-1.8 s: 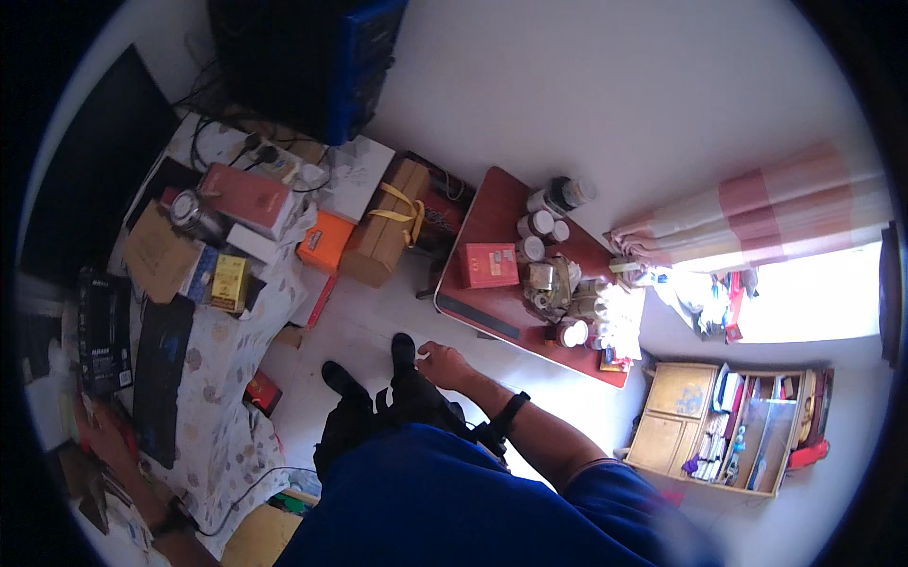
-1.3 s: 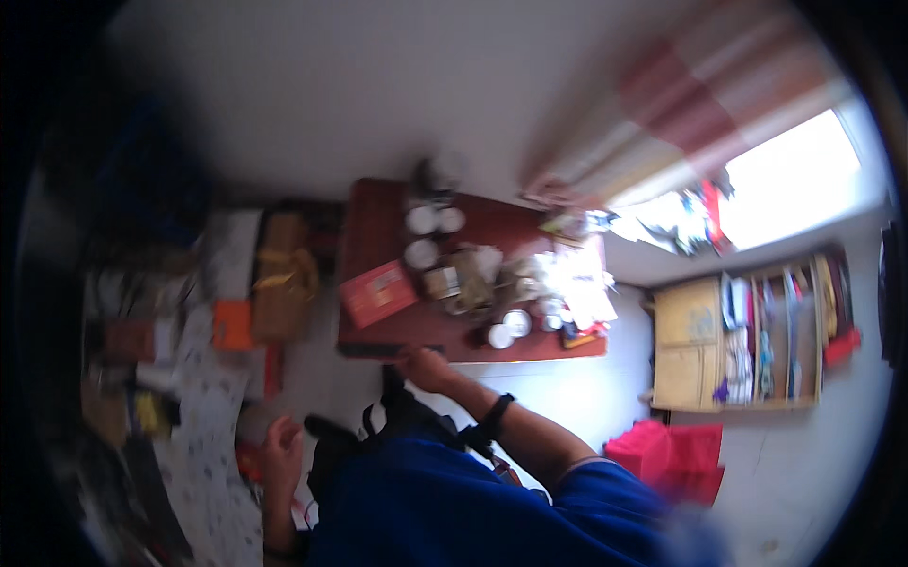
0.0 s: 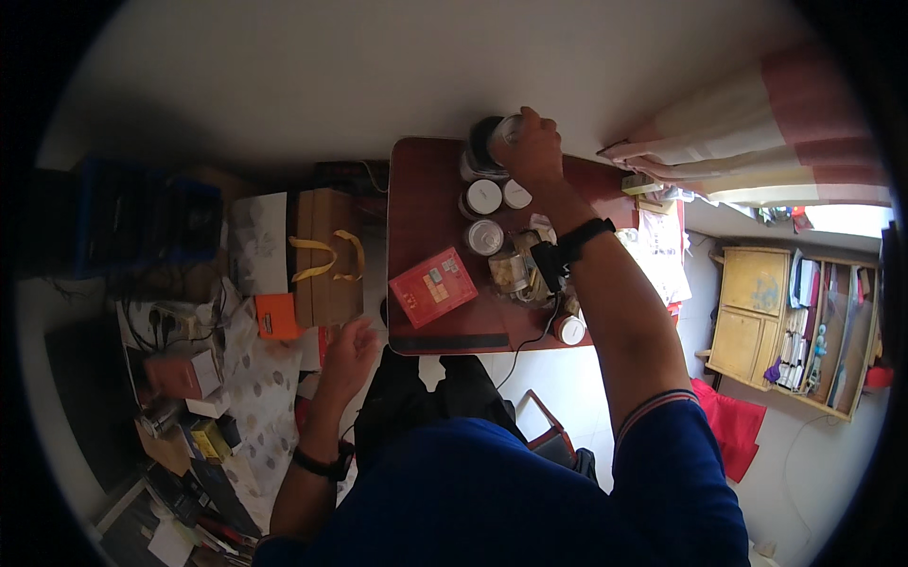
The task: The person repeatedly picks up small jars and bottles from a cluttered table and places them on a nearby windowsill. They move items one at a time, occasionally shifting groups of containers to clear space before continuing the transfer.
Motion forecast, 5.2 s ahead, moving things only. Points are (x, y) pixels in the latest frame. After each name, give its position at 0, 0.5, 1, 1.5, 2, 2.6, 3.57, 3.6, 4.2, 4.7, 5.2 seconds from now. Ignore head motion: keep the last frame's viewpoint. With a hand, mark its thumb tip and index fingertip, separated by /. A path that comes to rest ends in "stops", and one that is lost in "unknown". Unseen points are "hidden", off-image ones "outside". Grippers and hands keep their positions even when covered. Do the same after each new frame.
large jar with black lid: (484, 147) (497, 148) (495, 140) (452, 146) (578, 402) (679, 376) (736, 254) (737, 245) (721, 149) (714, 137) (714, 138)
small clear jar with pale blue label: (508, 136) (508, 333) (478, 401) (517, 421) (614, 464) (659, 444) (747, 339) (748, 334) (749, 307) (756, 263) (731, 194)
left hand: (375, 343)/(368, 322) (490, 172)/(473, 128) (504, 163)/(492, 110) (457, 170)/(435, 107) (575, 424)/(590, 378) (681, 394)/(688, 354) (743, 266)/(736, 240) (745, 255)/(738, 230) (728, 157)/(723, 130) (719, 148)/(716, 121) (730, 281)/(721, 270)
right hand: (497, 143)/(526, 110) (507, 339)/(534, 306) (475, 408)/(505, 384) (512, 428)/(541, 403) (613, 468)/(631, 453) (660, 446)/(666, 439) (746, 343)/(750, 332) (748, 337)/(752, 326) (749, 310)/(749, 300) (755, 268)/(754, 253) (727, 202)/(729, 181)

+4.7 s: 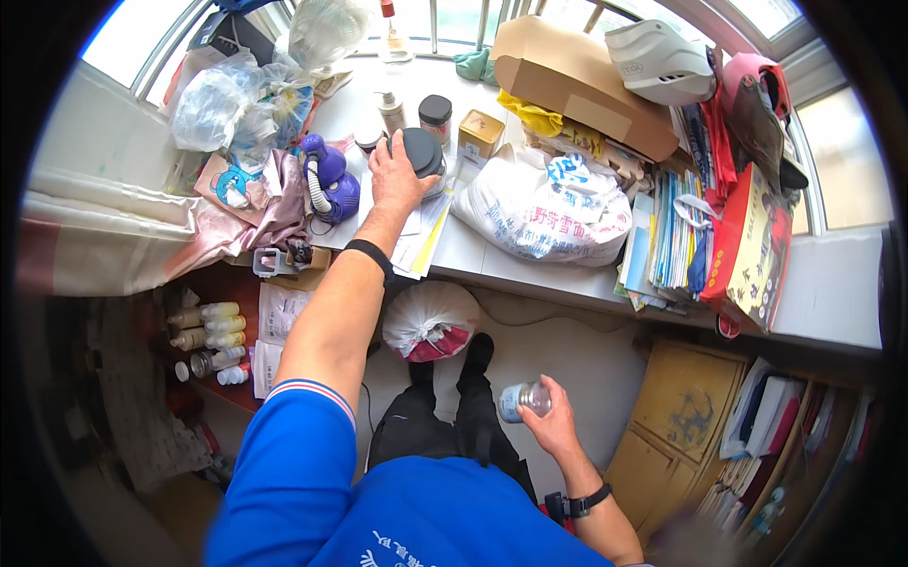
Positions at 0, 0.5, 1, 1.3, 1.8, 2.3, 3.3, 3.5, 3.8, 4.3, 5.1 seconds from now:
small clear jar with pale blue label: (524, 401) (465, 262) (460, 237) stops
brown jar with white lid: (154, 274) (154, 274) (154, 274) (154, 274) (154, 274) (154, 274) (154, 274) (154, 274) (154, 274) (162, 265) (175, 412)
beige pump bottle: (191, 340) (191, 340) (191, 340) (191, 340) (191, 340) (191, 340) (191, 340) (191, 340) (197, 339) (197, 341) (225, 444)
left hand: (436, 177)/(393, 133) (419, 415)/(399, 393) (400, 460)/(383, 449) (374, 478)/(362, 464) (328, 492)/(319, 482) (275, 474)/(269, 465) (153, 371)/(152, 362) (145, 347)/(145, 337) (158, 283)/(145, 267) (170, 271)/(160, 251) (175, 415)/(165, 384)
right hand: (521, 410)/(546, 378) (463, 277)/(470, 235) (504, 293)/(503, 260) (499, 416)/(502, 389) (390, 447)/(383, 422) (310, 437)/(300, 410) (192, 364)/(186, 335) (197, 358)/(195, 328) (201, 352)/(203, 330) (199, 347)/(204, 330) (231, 452)/(244, 440)

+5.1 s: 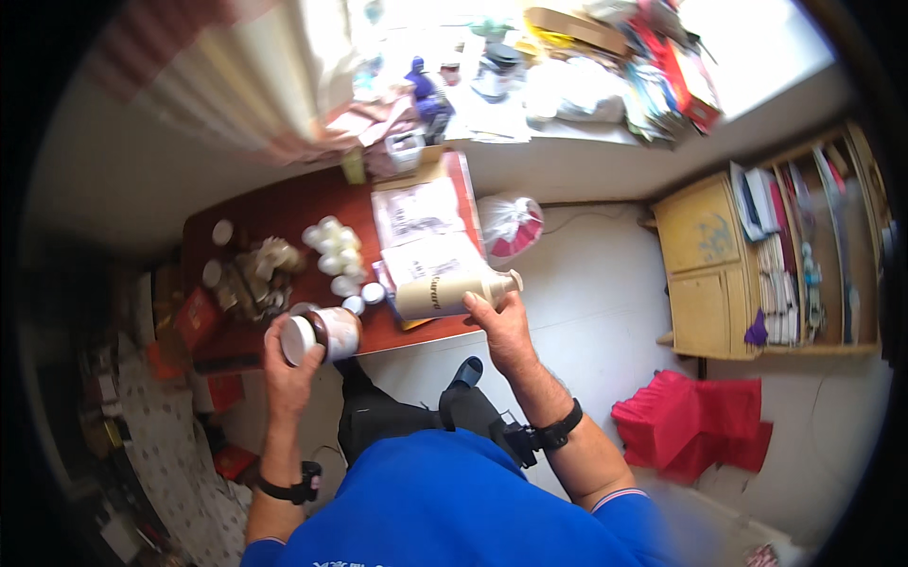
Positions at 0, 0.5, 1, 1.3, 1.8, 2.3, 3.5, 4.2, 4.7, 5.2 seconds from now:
brown jar with white lid: (321, 337) (506, 297) (505, 224) (514, 219) (566, 174) (514, 122) (471, 95) stops
beige pump bottle: (453, 295) (619, 312) (633, 226) (639, 158) (627, 123) stops
left hand: (317, 349)/(287, 315) (508, 310)/(479, 270) (506, 238)/(475, 204) (517, 234)/(481, 209) (571, 188)/(537, 166) (519, 131)/(487, 111) (571, 241)/(556, 234) (470, 350)/(452, 343) (414, 364)/(397, 360) (269, 352)/(255, 349)
right hand: (468, 295)/(471, 283) (625, 318)/(626, 310) (628, 234)/(637, 225) (633, 163)/(642, 156) (617, 127)/(627, 125) (615, 139)/(628, 133) (610, 216)/(608, 208) (559, 304)/(557, 292) (530, 299)/(528, 286) (488, 308)/(489, 294)

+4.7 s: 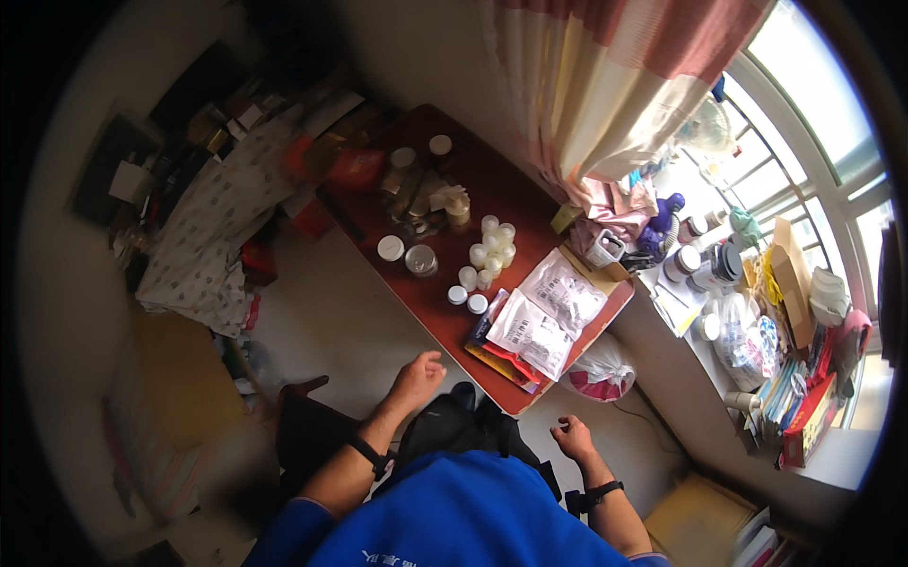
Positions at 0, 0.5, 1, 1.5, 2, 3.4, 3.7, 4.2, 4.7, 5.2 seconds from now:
clear jar with tan contents: hidden (392, 180) (398, 183) (386, 189) (398, 217) (407, 285) (395, 281) (386, 284) (386, 306) (349, 239)
flat red box with label stickers: (356, 167) (356, 167) (356, 167) (356, 167) (356, 167) (372, 218) (374, 221) (372, 226) (388, 228) (399, 230)
left hand: (442, 372)/(437, 355) (376, 246)/(370, 232) (407, 196)/(389, 186) (387, 200)/(391, 205) (379, 230)/(392, 229) (366, 229)/(350, 217) (370, 230)/(355, 223) (370, 231)/(369, 230) (384, 237)/(378, 236) (388, 254)/(388, 261)
right hand: (552, 430)/(562, 421) (525, 402)/(537, 395) (449, 366)/(465, 360) (421, 294)/(437, 283) (397, 226)/(429, 222) (403, 289)/(434, 281) (391, 288)/(418, 276) (383, 297)/(414, 279) (383, 316)/(410, 293) (349, 231)/(378, 231)

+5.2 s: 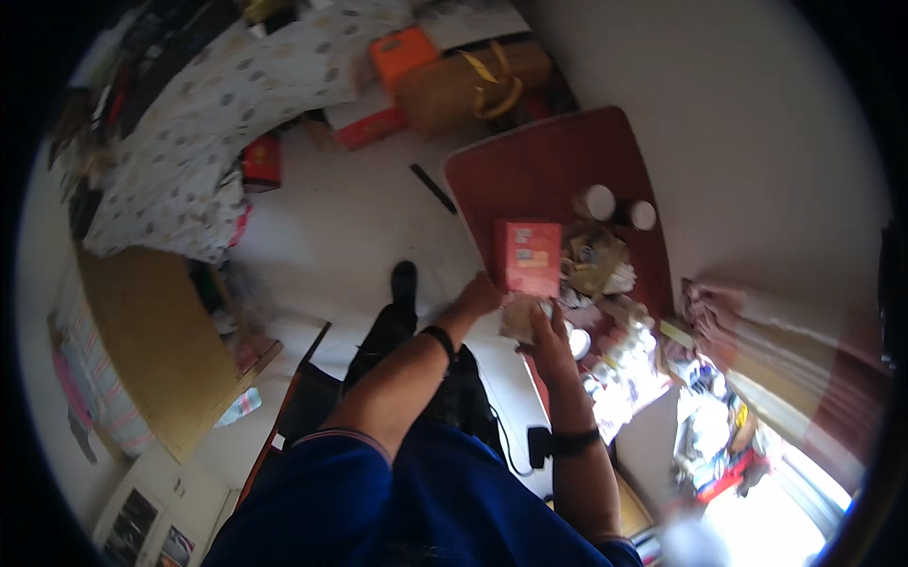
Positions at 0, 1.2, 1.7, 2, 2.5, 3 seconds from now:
clear jar with tan contents: (525, 318) (532, 285) (527, 272) (494, 291) (347, 294) (235, 175)
flat red box with label stickers: (531, 258) (507, 254) (489, 248) (459, 251) (209, 194) (191, 89)
flat red box with gold lettering: hidden (522, 220) (495, 210) (467, 216) (217, 170) (209, 71)
left hand: (517, 292)/(500, 284) (500, 277)/(495, 274) (495, 272)/(493, 264) (463, 277)/(463, 274) (213, 215)/(219, 210) (189, 105)/(205, 104)
right hand: (534, 312)/(544, 297) (541, 269)/(526, 264) (536, 253)/(520, 257) (511, 265)/(490, 267) (366, 271)/(360, 285) (253, 152)/(256, 179)

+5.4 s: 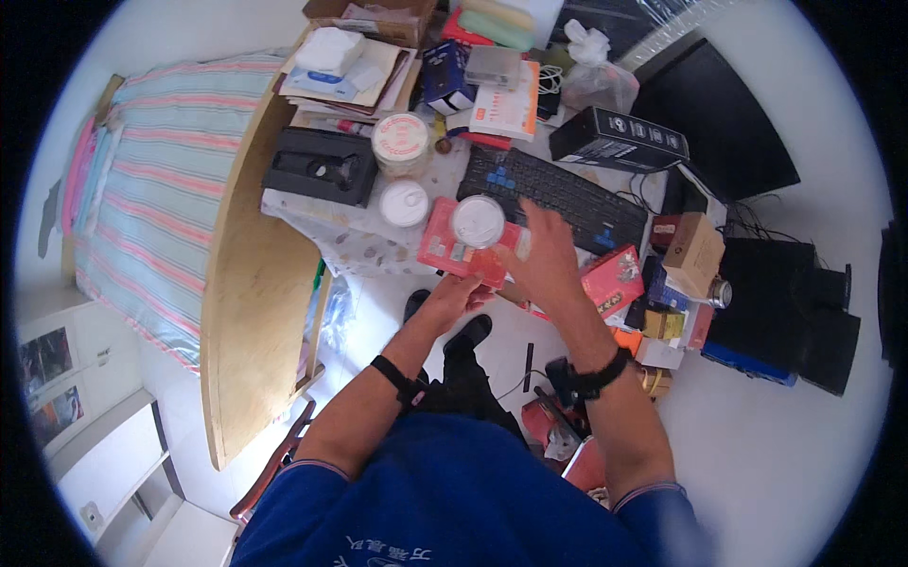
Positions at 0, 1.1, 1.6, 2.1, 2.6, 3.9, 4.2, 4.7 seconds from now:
clear jar with silver lid: (618, 483) (618, 483) (618, 483) (618, 483) (618, 483) (605, 413) (608, 307) (530, 242)
left hand: (479, 270)/(489, 279) (481, 315)/(478, 317) (515, 364)/(506, 361) (557, 451)/(554, 437) (599, 475)/(614, 461) (596, 419)/(602, 390) (599, 313)/(597, 272) (521, 254)/(509, 207)
right hand: (499, 249)/(526, 202) (558, 303)/(547, 299) (512, 423)/(516, 421) (536, 486)/(533, 484) (527, 511)/(522, 510) (548, 503)/(551, 497) (553, 478)/(556, 471) (548, 469)/(551, 463)

